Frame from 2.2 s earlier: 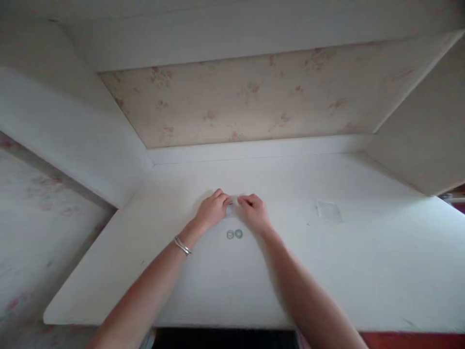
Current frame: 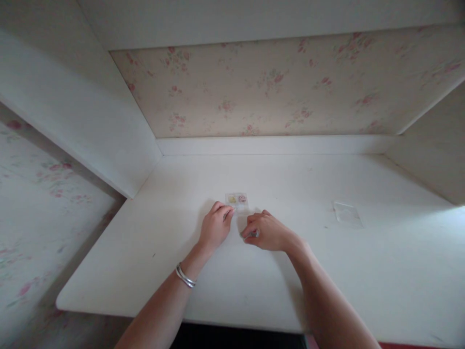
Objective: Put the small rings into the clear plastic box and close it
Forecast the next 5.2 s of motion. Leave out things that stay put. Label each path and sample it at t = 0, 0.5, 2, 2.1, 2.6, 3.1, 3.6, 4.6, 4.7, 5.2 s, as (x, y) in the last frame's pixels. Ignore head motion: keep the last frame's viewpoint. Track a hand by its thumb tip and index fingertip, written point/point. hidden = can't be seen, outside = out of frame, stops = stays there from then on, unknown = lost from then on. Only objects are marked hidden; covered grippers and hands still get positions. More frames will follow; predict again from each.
small blue-green ring: (253, 233) (253, 233) (253, 233) (253, 233) (254, 234) (254, 235) (254, 235) (251, 219) (249, 213) (242, 209)
right hand: (249, 238)/(246, 243) (245, 220)/(240, 224) (257, 229)/(252, 229) (257, 230)/(253, 231) (257, 230)/(254, 232) (256, 234)/(254, 233) (256, 238)/(253, 235) (254, 216)/(251, 219) (251, 211)/(249, 213) (248, 205)/(244, 206)

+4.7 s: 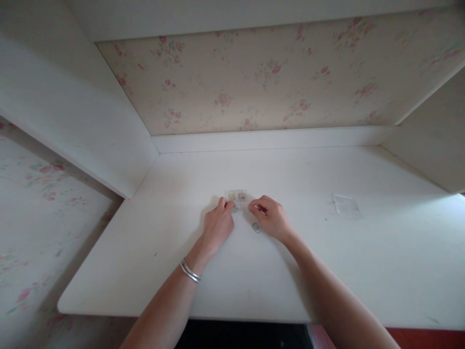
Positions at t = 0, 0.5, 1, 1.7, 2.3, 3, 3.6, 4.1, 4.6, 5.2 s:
small blue-green ring: (256, 228) (256, 228) (256, 228) (256, 228) (261, 229) (255, 211) hidden hidden hidden hidden
small blue-green ring: (256, 227) (256, 227) (258, 227) (255, 228) (255, 228) (252, 230) (239, 206) (244, 206) (243, 207) hidden
left hand: (228, 212)/(234, 204) (228, 213)/(234, 203) (256, 231)/(257, 228) (248, 216)/(249, 216) (243, 210)/(243, 210) (251, 233)/(251, 236) (234, 206)/(235, 208) (241, 202)/(243, 202) (225, 198)/(225, 196) (228, 203)/(228, 195)
right hand: (252, 206)/(249, 208) (248, 201)/(245, 202) (258, 196)/(254, 196) (260, 218)/(257, 219) (264, 230)/(260, 234) (257, 213)/(257, 218) (260, 197)/(255, 199) (264, 196)/(260, 197) (269, 198)/(266, 197) unknown

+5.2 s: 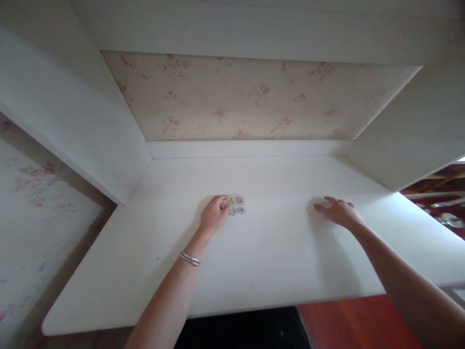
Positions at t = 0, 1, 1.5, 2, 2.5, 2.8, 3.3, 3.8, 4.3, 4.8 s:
clear plastic lid: hidden (248, 195) (244, 201) (240, 202) stops
left hand: (228, 205)/(228, 197) (226, 202)/(229, 195) (241, 219)/(231, 192) (240, 217)/(230, 194) (238, 215)/(231, 194) (238, 214)/(232, 193) (240, 216)/(233, 195) stops

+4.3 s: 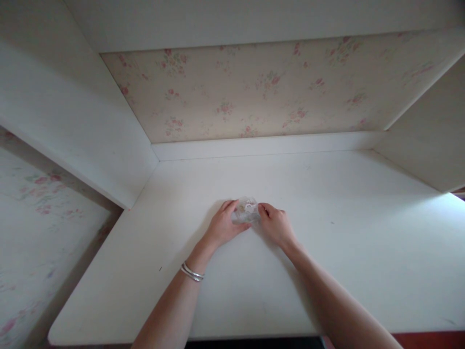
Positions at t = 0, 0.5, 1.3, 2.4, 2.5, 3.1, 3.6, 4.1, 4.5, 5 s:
left hand: (249, 225)/(242, 201) (249, 225)/(242, 201) (248, 225)/(242, 201) (247, 224)/(242, 200) (246, 223)/(242, 200) (246, 223)/(242, 200) (248, 224)/(241, 200) (250, 220)/(241, 194) (247, 215)/(238, 193) (246, 214)/(236, 193)
right hand: (261, 207)/(255, 208) (261, 208)/(257, 204) (262, 209)/(253, 203) (262, 210)/(253, 204) (261, 212)/(254, 204) (261, 217)/(254, 203) (259, 216)/(254, 205) (258, 211)/(257, 197) stops

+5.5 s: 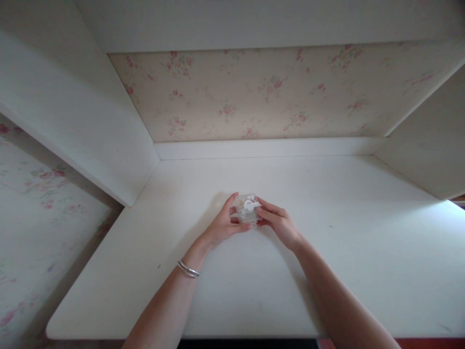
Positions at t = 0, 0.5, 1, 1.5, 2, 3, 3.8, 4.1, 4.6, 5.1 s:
clear plastic compartment box: (247, 209) (248, 211) (247, 211) (247, 213) (245, 210) (247, 208) (272, 196) (319, 193) (329, 197) (340, 201)
clear plastic lid: (248, 207) (252, 210) (252, 211) (250, 212) (247, 207) (248, 205) (273, 193) (320, 190) (330, 194) (340, 198)
left hand: (251, 224)/(238, 194) (255, 229)/(245, 202) (253, 226)/(241, 201) (252, 227)/(243, 201) (250, 225)/(241, 195) (242, 210)/(238, 194) (245, 212)/(242, 199) (245, 214)/(244, 204) (246, 215)/(246, 208) (247, 215)/(247, 209)
right hand: (259, 209)/(253, 198) (247, 220)/(255, 195) (246, 218)/(252, 198) (244, 220)/(250, 200) (258, 206)/(254, 200) (255, 208)/(257, 194) (271, 201)/(276, 189) (322, 196)/(327, 192) unknown

